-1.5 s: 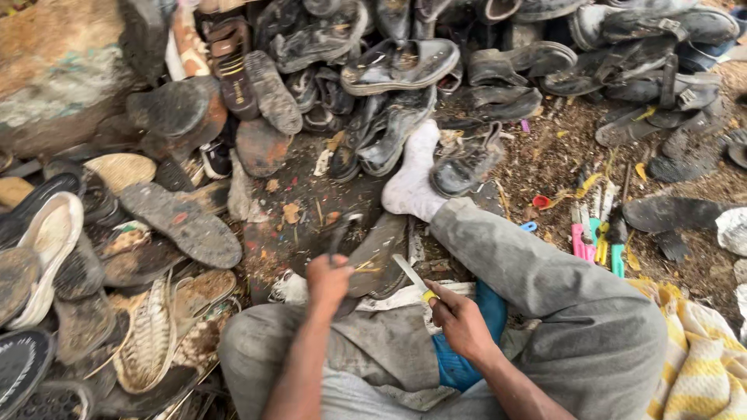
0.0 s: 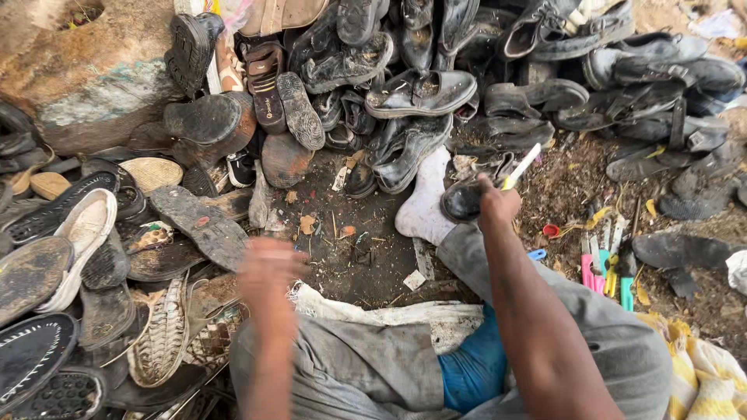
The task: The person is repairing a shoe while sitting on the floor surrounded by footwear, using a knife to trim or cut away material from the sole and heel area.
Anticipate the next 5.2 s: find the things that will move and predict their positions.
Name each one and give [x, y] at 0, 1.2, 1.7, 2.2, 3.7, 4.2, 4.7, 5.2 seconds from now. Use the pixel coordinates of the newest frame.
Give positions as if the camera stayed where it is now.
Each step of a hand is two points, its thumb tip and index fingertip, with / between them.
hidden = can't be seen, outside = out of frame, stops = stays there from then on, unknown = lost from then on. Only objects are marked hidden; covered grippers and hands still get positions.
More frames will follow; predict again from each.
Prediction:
yellow-handled knife: [519, 169] [424, 251] [406, 266] [417, 273] [409, 326] [437, 316] [443, 310] [438, 287]
dusty black shoe: [473, 192] [386, 237] [390, 242] [395, 241] [421, 259] [445, 256] [442, 254] [448, 254]
left hand: [271, 251]/[277, 245] [385, 246]/[383, 246] [386, 270]/[387, 268] [390, 266]/[391, 270] [403, 265]/[407, 261] [445, 300]/[438, 293] [458, 277]/[451, 272] [457, 250]/[451, 251]
right hand: [484, 177]/[496, 185] [430, 265]/[434, 271] [413, 276]/[415, 276] [424, 298]/[426, 287] [413, 333]/[417, 335] [436, 327]/[428, 332] [439, 318]/[440, 326] [430, 302]/[431, 303]

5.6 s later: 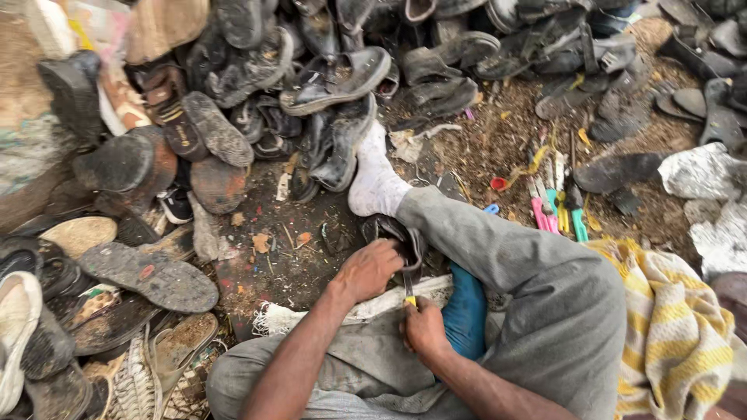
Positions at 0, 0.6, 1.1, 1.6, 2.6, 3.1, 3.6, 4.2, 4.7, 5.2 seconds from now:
yellow-handled knife: [409, 289] [381, 258] [365, 268] [374, 273] [364, 271] [372, 267] [368, 283] [365, 326] [382, 298] [384, 307]
dusty black shoe: [393, 240] [342, 259] [329, 256] [332, 240] [328, 260] [330, 264] [330, 266] [334, 266] [332, 273] [340, 265]
left hand: [395, 270]/[397, 266] [371, 245]/[365, 248] [350, 235]/[346, 237] [347, 223]/[350, 227] [346, 251]/[341, 253] [345, 249]/[341, 249] [345, 251]/[342, 250] [341, 257]/[332, 258] [355, 255]/[333, 249] [345, 252]/[336, 250]
right hand: [406, 302]/[401, 306] [380, 259]/[381, 263] [361, 276]/[367, 279] [381, 284]/[385, 285] [371, 283]/[376, 286] [373, 279]/[374, 279] [369, 287]/[373, 289] [370, 330]/[373, 331] [379, 301]/[384, 301] [383, 318]/[389, 326]

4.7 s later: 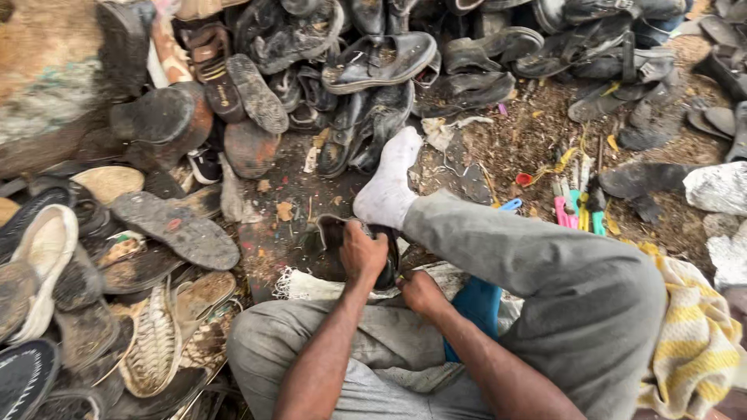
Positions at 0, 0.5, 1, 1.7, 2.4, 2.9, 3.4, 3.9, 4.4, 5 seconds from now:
yellow-handled knife: [399, 278] [401, 287] [415, 315] [387, 274] [413, 253] hidden hidden hidden hidden hidden
dusty black shoe: [356, 247] [364, 241] [356, 239] [348, 235] [348, 234] [349, 219] [348, 225] [348, 228] [315, 256] hidden
dark brown shoe sole: hidden hidden [385, 244] [385, 244] [387, 260] [359, 236] stops
left hand: [380, 232]/[359, 224] [370, 228]/[360, 226] [350, 233]/[345, 230] [346, 240]/[339, 235] [346, 235]/[337, 230] [372, 250]/[336, 211] [359, 234]/[343, 240] [352, 240]/[340, 244] [313, 273]/[302, 280] [390, 233]/[383, 228]
right hand: [397, 280]/[400, 281] [400, 296]/[404, 306] [413, 315]/[415, 311] [391, 277]/[399, 273] [413, 275]/[417, 272] [541, 207]/[536, 197] [377, 229]/[375, 226] [385, 253]/[389, 251] [406, 295]/[402, 291] [422, 270]/[420, 247]

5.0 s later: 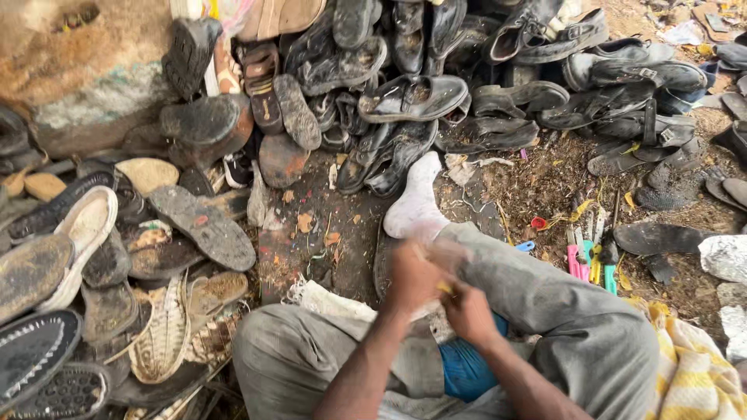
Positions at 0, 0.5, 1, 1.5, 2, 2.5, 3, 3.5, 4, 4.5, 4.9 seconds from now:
yellow-handled knife: hidden [445, 252] [431, 250] [424, 248] [419, 265] [401, 251] [402, 264] [403, 275] [418, 279] [413, 290] [413, 282]
scuffed black leather shoe: [403, 155] [403, 155] [403, 155] [391, 157] [377, 226] [384, 233] [384, 225] [395, 234] [415, 237] [418, 237] [432, 238]
left hand: [416, 252]/[409, 245] [348, 269]/[344, 281] [374, 181]/[364, 168] [377, 214]/[370, 198] [373, 252]/[372, 251] [380, 254]/[382, 259] [380, 252]/[374, 255] [400, 259]/[394, 260] [414, 253]/[413, 256] [411, 249]/[412, 252] [408, 250]/[412, 251]
right hand: [441, 293]/[443, 270] [447, 276]/[450, 261] [428, 271]/[433, 260] [434, 264]/[435, 257] [429, 287]/[428, 275] [417, 271]/[414, 263] [417, 287]/[414, 275] [409, 281]/[409, 284] [419, 292]/[419, 294] [412, 295]/[413, 299] [410, 287]/[406, 289]

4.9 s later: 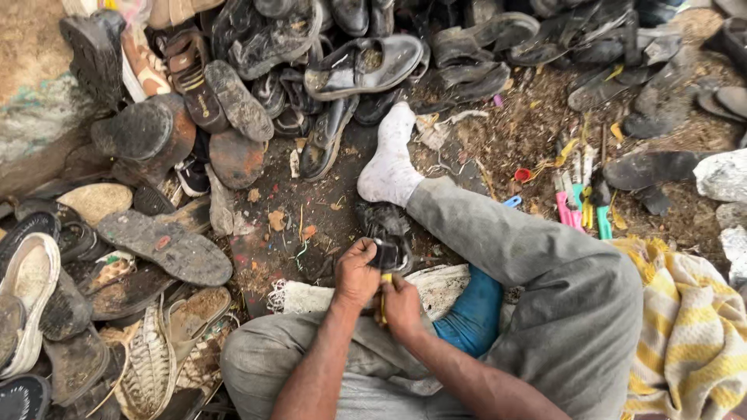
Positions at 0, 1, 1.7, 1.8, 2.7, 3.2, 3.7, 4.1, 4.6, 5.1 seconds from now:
yellow-handled knife: [385, 278] [394, 252] [374, 272] [368, 273] [388, 289] [395, 326] [391, 324] [382, 234] [396, 261] hidden
scuffed black leather shoe: [386, 237] [335, 249] [333, 245] [329, 243] [364, 243] [367, 248] [350, 249] [346, 259] [345, 258] [352, 264]
left hand: [373, 247]/[377, 247] [384, 230]/[375, 230] [348, 217]/[349, 227] [345, 215]/[347, 223] [375, 228]/[371, 228] [365, 219]/[372, 219] [342, 222]/[351, 217] [343, 248]/[321, 243] [348, 250]/[329, 258] [345, 261]/[325, 268]
right hand: [383, 283]/[380, 286] [401, 267]/[399, 258] [379, 282]/[380, 280] [376, 289]/[379, 287] [393, 286]/[394, 285] [404, 330]/[406, 328] [394, 342]/[398, 339] [389, 245]/[384, 235] [401, 262]/[397, 256] [373, 232]/[383, 234]

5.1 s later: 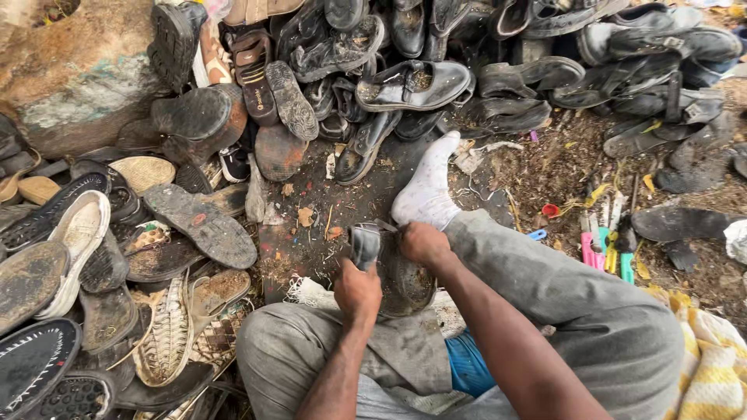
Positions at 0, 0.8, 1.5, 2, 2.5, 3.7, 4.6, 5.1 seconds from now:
yellow-handled knife: hidden hidden [460, 253] [450, 266] [430, 252] [391, 240] [388, 289] [403, 307]
scuffed black leather shoe: [383, 264] [346, 300] hidden hidden hidden hidden hidden hidden
black buckle-strap shoe: [413, 86] [413, 86] [413, 86] [413, 86] [424, 91] [376, 230] [389, 232] [402, 234]
left hand: [374, 261]/[354, 264] [344, 281]/[327, 290] [408, 253]/[387, 258] [239, 178]/[240, 163] [392, 104]/[386, 100] [378, 252]/[373, 255] [385, 251]/[376, 253] [404, 251]/[403, 254]
right hand: [405, 238]/[413, 241] [452, 343]/[441, 334] [466, 278]/[462, 264] [461, 289]/[456, 276] [438, 271]/[435, 262] [403, 263]/[400, 242] [396, 293]/[394, 283] [404, 320]/[401, 319]

